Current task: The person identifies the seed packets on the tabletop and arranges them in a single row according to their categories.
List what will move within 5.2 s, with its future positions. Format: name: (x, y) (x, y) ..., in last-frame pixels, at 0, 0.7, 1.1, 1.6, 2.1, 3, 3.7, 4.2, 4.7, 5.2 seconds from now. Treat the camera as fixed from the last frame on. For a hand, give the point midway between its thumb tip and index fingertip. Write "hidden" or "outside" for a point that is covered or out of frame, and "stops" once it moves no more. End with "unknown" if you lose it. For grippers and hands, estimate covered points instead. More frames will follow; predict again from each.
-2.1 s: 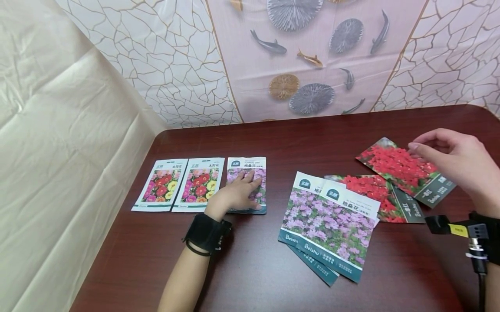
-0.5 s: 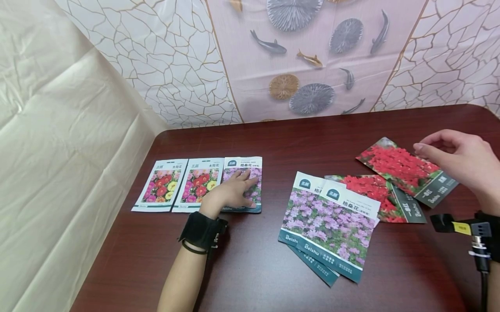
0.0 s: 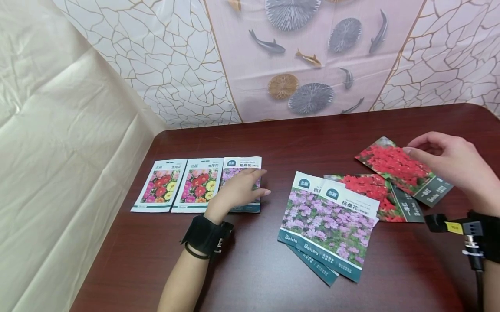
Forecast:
purple flower seed packet: (337, 228) (337, 228) (337, 228) (338, 229) (336, 229) (336, 227) (336, 210) (323, 189) (282, 157) (268, 153)
left hand: (273, 181) (283, 183) (287, 188) (289, 191) (294, 194) (305, 203) (312, 204) (298, 188) (262, 163) (251, 160)
right hand: (408, 149) (368, 173) (353, 190) (348, 199) (350, 200) (352, 190) (357, 178) (359, 170) (350, 176) (331, 193)

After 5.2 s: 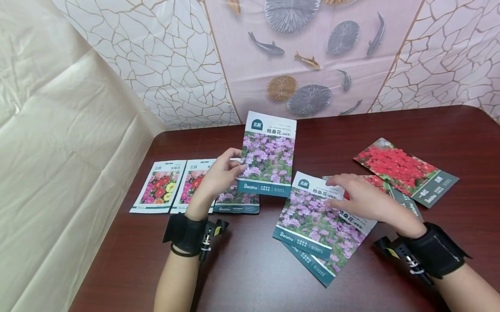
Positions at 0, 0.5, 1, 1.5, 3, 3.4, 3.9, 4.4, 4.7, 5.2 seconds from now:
purple flower seed packet: (267, 153) (263, 157) (267, 161) (275, 169) (290, 186) (290, 186) (289, 186) (286, 185) stops
purple flower seed packet: (310, 215) (310, 215) (328, 215) (339, 210) (348, 210) stops
purple flower seed packet: (336, 238) (336, 238) (356, 242) (365, 238) (375, 238) stops
red flower seed packet: (405, 172) (405, 172) (411, 171) (421, 171) (425, 167) stops
red flower seed packet: (375, 189) (375, 189) (383, 190) (392, 190) (400, 192) (402, 196) stops
left hand: (250, 160) (248, 161) (253, 164) (263, 172) (278, 184) (299, 201) (299, 213) (295, 210) (294, 208) (299, 192)
right hand: (330, 194) (324, 212) (340, 211) (355, 206) (358, 201) (353, 193) (352, 190) (354, 186) (359, 181) (359, 185)

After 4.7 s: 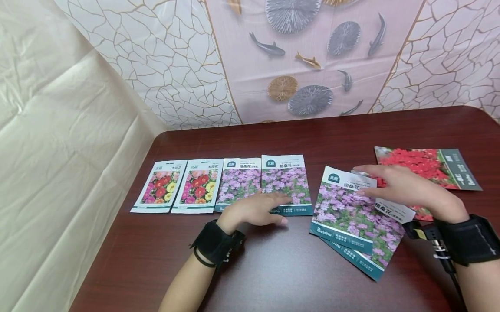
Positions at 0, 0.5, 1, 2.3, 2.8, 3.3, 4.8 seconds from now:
purple flower seed packet: (346, 208) (346, 208) (346, 210) (337, 212) (329, 209) (312, 185) (297, 173)
purple flower seed packet: (376, 237) (376, 237) (376, 237) (376, 237) (376, 237) (376, 237) (394, 227)
red flower seed packet: (426, 168) (426, 168) (426, 168) (426, 168) (426, 168) (426, 168) (450, 167)
red flower seed packet: (403, 196) (403, 196) (403, 196) (403, 196) (403, 196) (403, 196) (421, 192)
left hand: (294, 209) (300, 192) (304, 194) (312, 200) (303, 203) (287, 187) (277, 177)
right hand: (359, 182) (360, 185) (364, 187) (363, 181) (359, 179) (365, 170) (383, 193)

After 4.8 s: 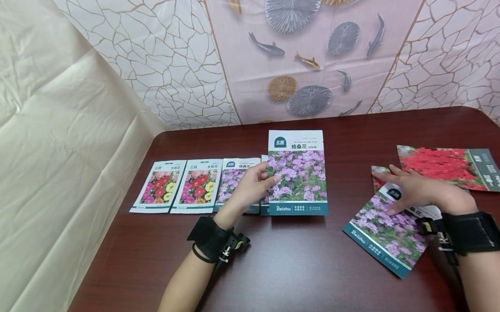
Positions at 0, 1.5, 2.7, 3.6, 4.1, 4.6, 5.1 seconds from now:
purple flower seed packet: (297, 172) (306, 179) (308, 175) (338, 166) (338, 180) stops
purple flower seed packet: (393, 227) (417, 230) stops
red flower seed packet: (448, 167) (466, 170) stops
red flower seed packet: (420, 192) (442, 194) stops
left hand: (277, 177) (283, 183) (286, 183) (284, 174) (285, 175) (289, 181) (290, 182)
right hand: (382, 192) (362, 167) (336, 185) (364, 172) (362, 182) (360, 186) (362, 191)

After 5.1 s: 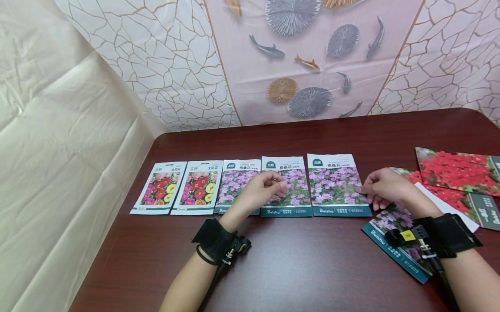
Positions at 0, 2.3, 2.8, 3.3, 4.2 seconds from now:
purple flower seed packet: (418, 231) hidden hidden (412, 233) (383, 212)
left hand: (291, 183) (306, 199) (307, 199) (307, 200) (313, 201)

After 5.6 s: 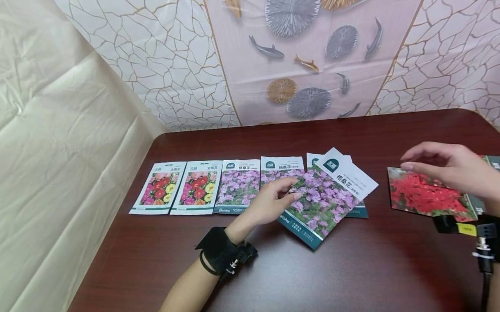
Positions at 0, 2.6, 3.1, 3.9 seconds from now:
purple flower seed packet: (326, 198) (318, 188) (315, 184) (312, 178)
red flower seed packet: (484, 165) (486, 171) (487, 186) (487, 186)
red flower seed packet: (438, 195) (444, 194) (453, 193) (453, 193)
left hand: (306, 189) (301, 182) (298, 178) (293, 175)
right hand: (404, 165) (422, 164) (366, 174) (341, 192)

